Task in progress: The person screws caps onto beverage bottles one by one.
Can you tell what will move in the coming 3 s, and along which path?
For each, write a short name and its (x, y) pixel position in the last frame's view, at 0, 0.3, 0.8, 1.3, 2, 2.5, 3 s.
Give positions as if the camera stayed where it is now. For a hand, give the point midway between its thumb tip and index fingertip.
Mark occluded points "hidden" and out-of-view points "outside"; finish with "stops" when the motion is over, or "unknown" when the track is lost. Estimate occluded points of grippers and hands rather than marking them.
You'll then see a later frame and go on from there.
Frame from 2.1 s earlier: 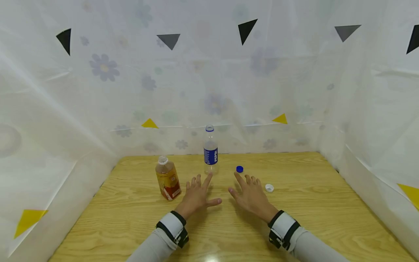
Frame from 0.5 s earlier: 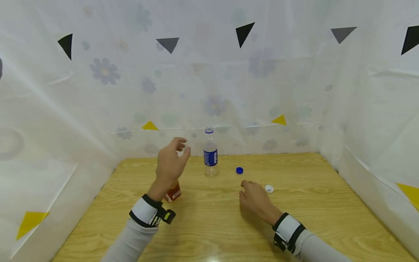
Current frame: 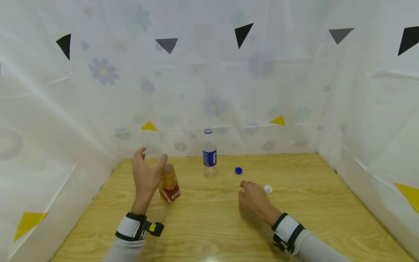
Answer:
amber tea bottle with red label: (168, 182) (168, 182) (168, 180) (168, 179) (177, 175) (202, 181) (220, 188)
left hand: (157, 151) (162, 164) (169, 171) (169, 171) (181, 167) (209, 173) (227, 182)

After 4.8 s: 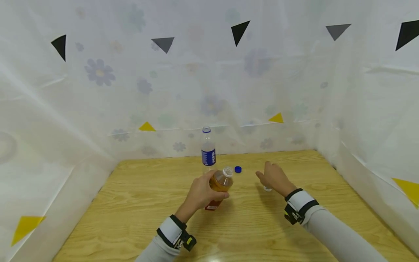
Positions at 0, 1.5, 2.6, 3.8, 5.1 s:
white bottle cap: (268, 188) hidden hidden (251, 185) (230, 165)
right hand: (264, 169) (268, 189) (259, 176) (251, 186) (229, 166)

